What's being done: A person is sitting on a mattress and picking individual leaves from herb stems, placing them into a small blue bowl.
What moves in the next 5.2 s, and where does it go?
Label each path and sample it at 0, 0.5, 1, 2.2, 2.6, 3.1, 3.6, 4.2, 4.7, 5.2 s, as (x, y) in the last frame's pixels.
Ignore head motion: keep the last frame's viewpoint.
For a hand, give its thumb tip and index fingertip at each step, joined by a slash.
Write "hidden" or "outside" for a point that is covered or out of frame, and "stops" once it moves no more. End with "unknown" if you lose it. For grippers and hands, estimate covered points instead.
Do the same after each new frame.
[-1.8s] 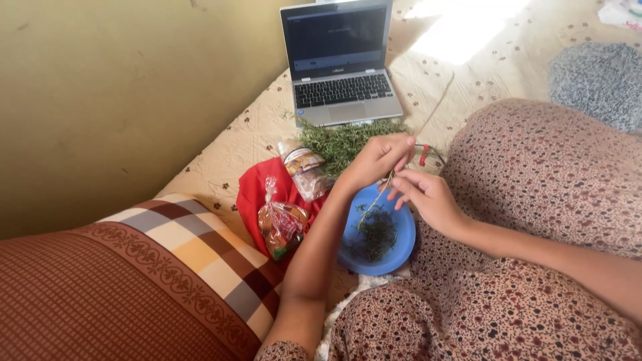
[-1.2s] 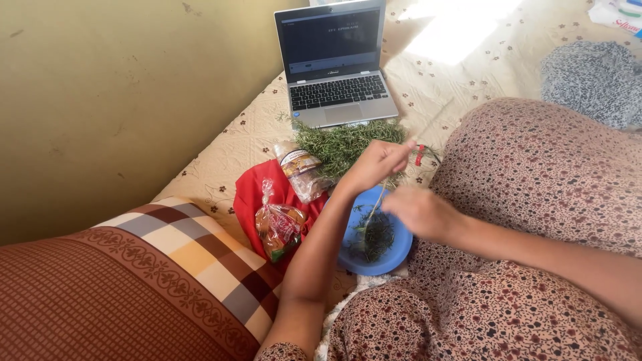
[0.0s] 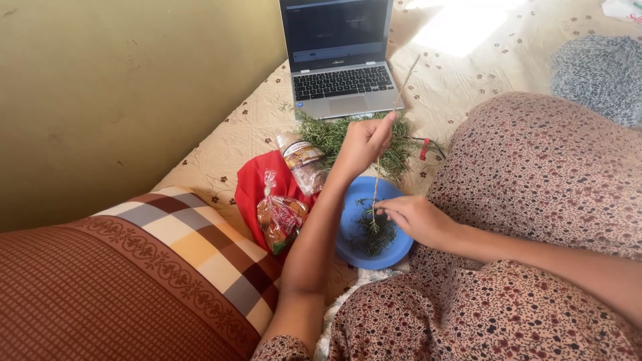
long stripped herb stem: (382, 135) (388, 131) (388, 128) (390, 130) (390, 119) (369, 113) (385, 115) (367, 113) stops
left hand: (395, 117)/(385, 154) (389, 115)/(388, 149) (392, 112)/(391, 142) (405, 122)/(393, 156) (406, 123)/(392, 159) (385, 112)/(381, 148) (402, 119)/(393, 154) (379, 107)/(381, 146) (382, 108)/(385, 148) (375, 109)/(383, 147)
right hand: (387, 207)/(377, 206) (373, 214)/(380, 207) (386, 201)/(387, 218) (389, 198)/(386, 205) (374, 212)/(368, 203) (375, 236)/(375, 243) (374, 211)/(369, 209) (381, 210)/(370, 200) (380, 199)/(374, 200) (376, 223)/(376, 224)

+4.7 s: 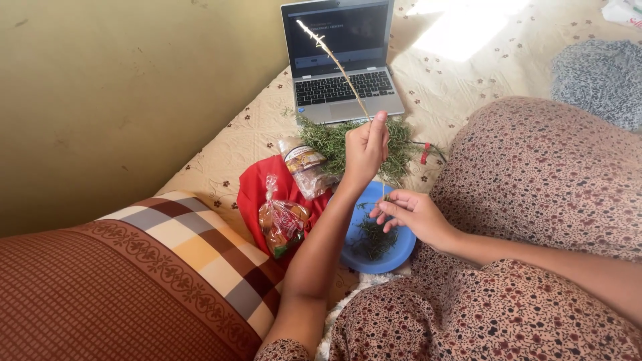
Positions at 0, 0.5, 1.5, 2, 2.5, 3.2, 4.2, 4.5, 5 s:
long stripped herb stem: (369, 119) (365, 120) (364, 123) (317, 106) (212, 112) (243, 151) (240, 159) stops
left hand: (382, 114)/(385, 153) (375, 116)/(383, 153) (375, 116)/(384, 149) (325, 95)/(340, 128) (217, 112)/(239, 123) (244, 145)/(234, 135) (272, 135)/(266, 124) stops
right hand: (381, 204)/(375, 205) (377, 228)/(377, 229) (381, 211)/(382, 216) (385, 218)/(375, 218) (389, 236)/(382, 230) (381, 201)/(380, 199) (376, 154)/(370, 141) (368, 168)/(365, 160) (362, 132)/(367, 125)

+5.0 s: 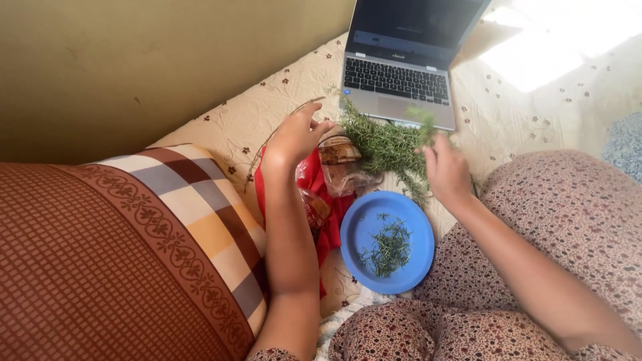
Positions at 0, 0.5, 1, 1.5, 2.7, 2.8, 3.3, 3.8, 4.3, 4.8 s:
leafy rosemary sprig: (428, 140) (444, 189) (469, 196) (473, 205) (464, 185) (459, 181) (445, 165) (452, 178) (437, 166) (435, 190)
left hand: (329, 123)/(321, 106) (438, 200)/(436, 173) (459, 214)/(454, 211) (483, 227)/(475, 217) (457, 215)/(447, 207) (464, 206)/(455, 203) (440, 187)/(437, 184) (447, 198)/(435, 191) (436, 185)/(426, 180) (428, 205)/(433, 195)
right hand: (418, 147)/(424, 140) (445, 195)/(446, 179) (496, 243)/(509, 195) (432, 266)/(425, 256) (429, 247)/(429, 248) (424, 249)/(427, 250) (428, 243)/(419, 239) (425, 237)/(417, 238) (430, 241)/(419, 238) (419, 251)/(424, 259)

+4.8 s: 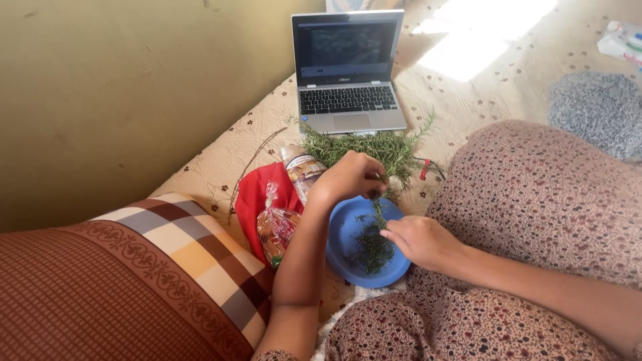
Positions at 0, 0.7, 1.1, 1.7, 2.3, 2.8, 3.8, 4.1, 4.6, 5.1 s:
leafy rosemary sprig: (385, 175) (390, 173) (374, 165) (377, 163) (386, 170) (387, 171) (375, 166) (379, 161) (506, 201) outside
left hand: (381, 189)/(385, 180) (390, 186)/(392, 176) (374, 168)/(378, 162) (373, 173)/(377, 165) (384, 184)/(384, 175) (384, 176)/(387, 168) (370, 184)/(375, 176) (379, 182)/(375, 167) (514, 244)/(496, 239) outside
right hand: (386, 233)/(395, 240) (387, 242)/(400, 245) (387, 235)/(386, 235) (385, 234)/(398, 223) (385, 229)/(395, 226) (388, 235)/(398, 241) (399, 233)/(411, 223) (560, 266)/(535, 251) outside outside

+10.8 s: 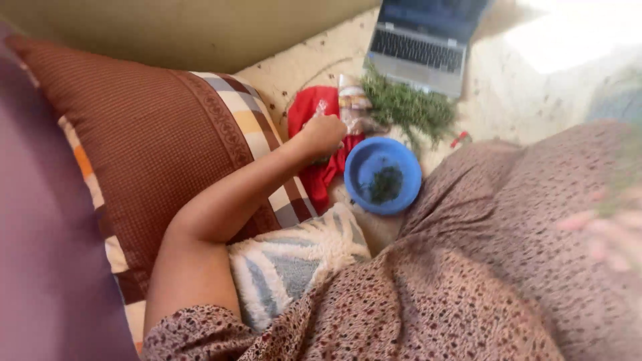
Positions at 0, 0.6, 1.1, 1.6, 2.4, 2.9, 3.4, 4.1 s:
leafy rosemary sprig: hidden (454, 205) (448, 189) (416, 184) (391, 161) (380, 153) stops
small blue bowl: (382, 175) (380, 184) (377, 179) (371, 197) (381, 195) stops
left hand: (343, 150)/(341, 141) (360, 186)/(351, 181) (350, 183)/(338, 164) (348, 191)/(344, 161) (391, 190)/(385, 182) (383, 178)/(376, 176) (388, 182)/(377, 176) (393, 182)/(384, 169)

